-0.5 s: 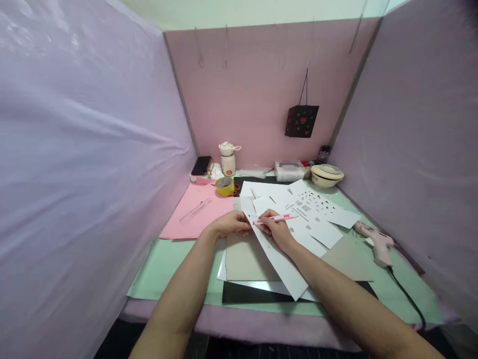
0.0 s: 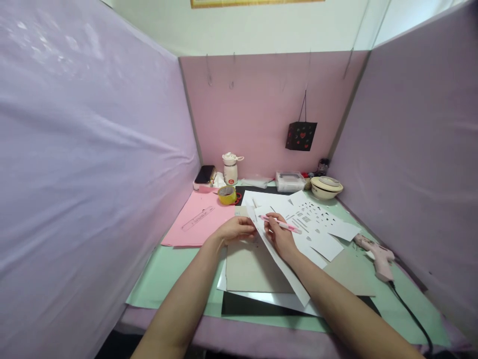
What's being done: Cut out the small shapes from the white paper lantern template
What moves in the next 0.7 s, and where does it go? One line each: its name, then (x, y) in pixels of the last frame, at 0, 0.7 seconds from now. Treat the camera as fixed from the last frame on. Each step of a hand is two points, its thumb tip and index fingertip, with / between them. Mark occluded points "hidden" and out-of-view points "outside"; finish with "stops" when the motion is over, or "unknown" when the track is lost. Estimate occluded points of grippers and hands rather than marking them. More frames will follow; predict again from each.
right hand: (268, 217)/(268, 217) (271, 227)/(272, 220)

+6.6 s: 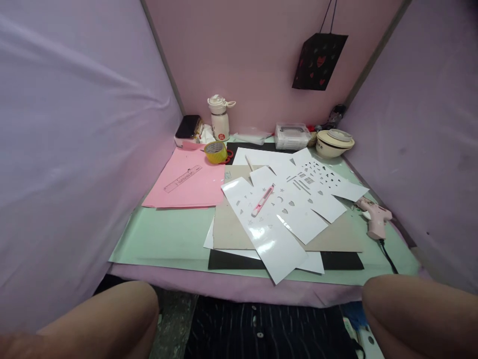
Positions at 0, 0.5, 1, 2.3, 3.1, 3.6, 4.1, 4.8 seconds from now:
white paper lantern template: (291, 199) (291, 199) (291, 199) (283, 204) (279, 178) (272, 171) stops
pink pen-style craft knife: (263, 200) (263, 200) (263, 200) (326, 207) (333, 138) (322, 199) (299, 210) (294, 221)

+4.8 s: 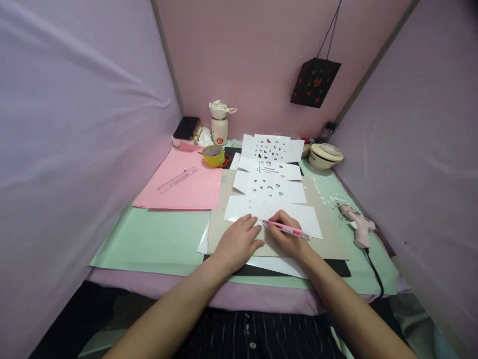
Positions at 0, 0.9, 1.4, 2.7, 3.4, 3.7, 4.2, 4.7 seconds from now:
pink pen-style craft knife: (287, 228) (287, 233) (286, 238) (290, 234) (287, 238) (288, 236) (282, 233) (265, 227)
right hand: (269, 224)/(272, 227) (269, 227)/(270, 229) (269, 229)/(272, 234) (272, 227)/(274, 230) (268, 228)/(274, 234) (268, 228)/(274, 232) (268, 221)/(263, 218) (267, 221)/(263, 217)

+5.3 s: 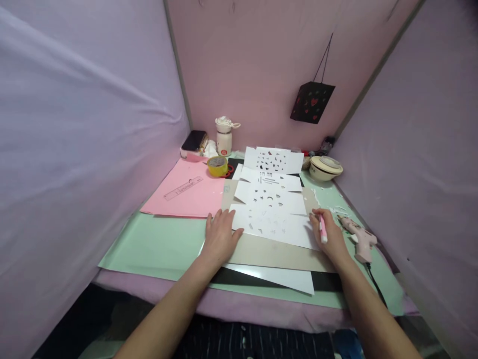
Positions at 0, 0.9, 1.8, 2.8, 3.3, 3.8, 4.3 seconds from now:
white paper lantern template: (270, 189) (271, 204) stops
pink pen-style craft knife: (322, 227) (334, 238) (273, 228) (277, 227) (277, 229) stops
black smartphone: (194, 141) (194, 141) (194, 136) (254, 134) (282, 131) (264, 137) (236, 138)
left hand: (238, 228)/(235, 213) (245, 226)/(245, 223) (197, 150)/(187, 144) (238, 156)/(237, 114) (257, 153)/(269, 102) (247, 157)/(251, 111) (222, 160)/(216, 117)
right hand: (312, 216)/(314, 213) (319, 221)/(318, 217) (266, 210)/(258, 208) (270, 211)/(262, 213) (268, 220)/(260, 212) stops

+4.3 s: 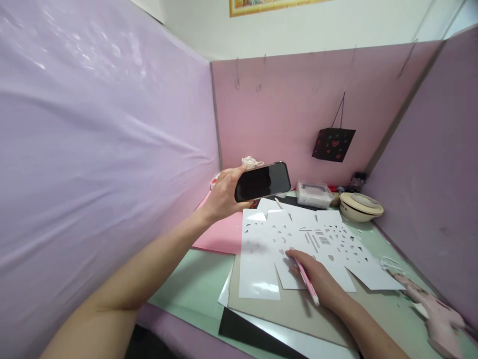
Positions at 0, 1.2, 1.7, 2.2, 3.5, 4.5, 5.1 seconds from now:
white paper lantern template: (299, 241) (299, 241) (299, 241) (299, 241) (302, 244) (307, 250) (305, 256)
pink pen-style craft knife: (307, 281) (307, 283) (308, 278) (319, 270) (357, 252) (378, 266) (281, 232)
black smartphone: (263, 182) (226, 172) (223, 176) stops
left hand: (250, 198)/(247, 166) (230, 171)/(221, 166) (219, 206)/(217, 198) (249, 231)/(252, 226) (251, 229)/(243, 211) (253, 243)/(252, 233) (261, 255)/(259, 228)
right hand: (296, 263)/(286, 256) (294, 268)/(285, 254) (296, 263)/(289, 253) (302, 255)/(297, 247) (333, 236)/(328, 237) (357, 240)/(351, 234) (265, 234)/(267, 233)

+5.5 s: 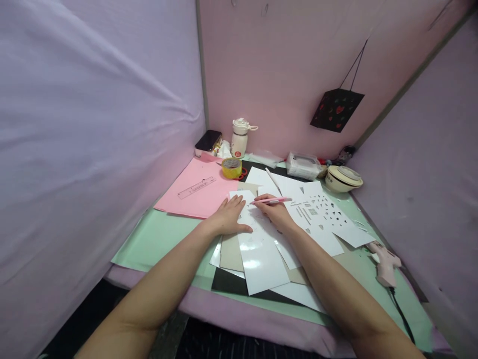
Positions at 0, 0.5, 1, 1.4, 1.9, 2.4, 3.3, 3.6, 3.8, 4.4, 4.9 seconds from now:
pink pen-style craft knife: (272, 200) (271, 200) (267, 200) (269, 198) (264, 198) (263, 195) stops

